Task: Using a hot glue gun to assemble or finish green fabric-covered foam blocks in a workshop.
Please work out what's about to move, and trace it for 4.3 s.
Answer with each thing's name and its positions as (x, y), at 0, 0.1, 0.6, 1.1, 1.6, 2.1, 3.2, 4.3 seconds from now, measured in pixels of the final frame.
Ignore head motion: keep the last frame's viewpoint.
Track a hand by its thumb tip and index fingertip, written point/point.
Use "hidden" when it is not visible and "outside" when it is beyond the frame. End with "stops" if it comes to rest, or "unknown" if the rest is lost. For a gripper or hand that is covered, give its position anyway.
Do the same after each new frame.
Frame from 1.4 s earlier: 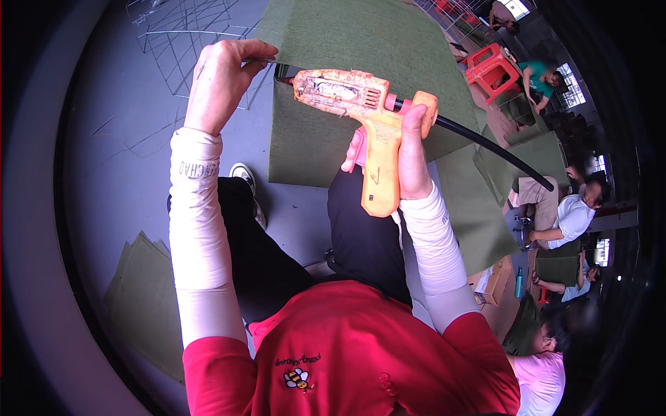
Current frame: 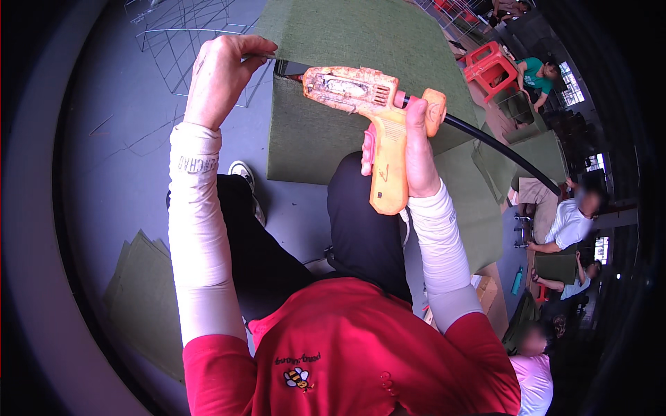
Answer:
orange hot glue gun: (379, 110) (378, 114) (375, 114) (372, 115) (373, 122) (370, 126) stops
right hand: (430, 97)/(369, 100) (428, 101)/(368, 104) (421, 101)/(367, 105) (415, 105)/(365, 106) (413, 113)/(367, 113) (407, 115)/(364, 115) (418, 123)/(363, 118) (411, 119)/(360, 115)

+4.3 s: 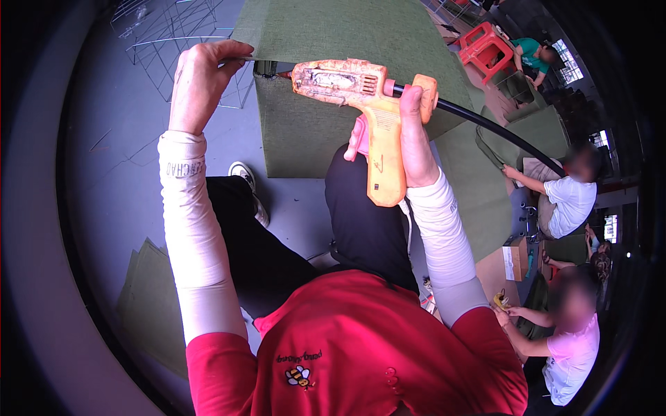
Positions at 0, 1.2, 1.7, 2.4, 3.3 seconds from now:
orange hot glue gun: (369, 102) (382, 105) (387, 105) (389, 113) (397, 118)
right hand: (427, 87)/(357, 90) (431, 92)/(368, 97) (436, 94)/(376, 100) (436, 108)/(377, 119) (439, 112)/(387, 115)

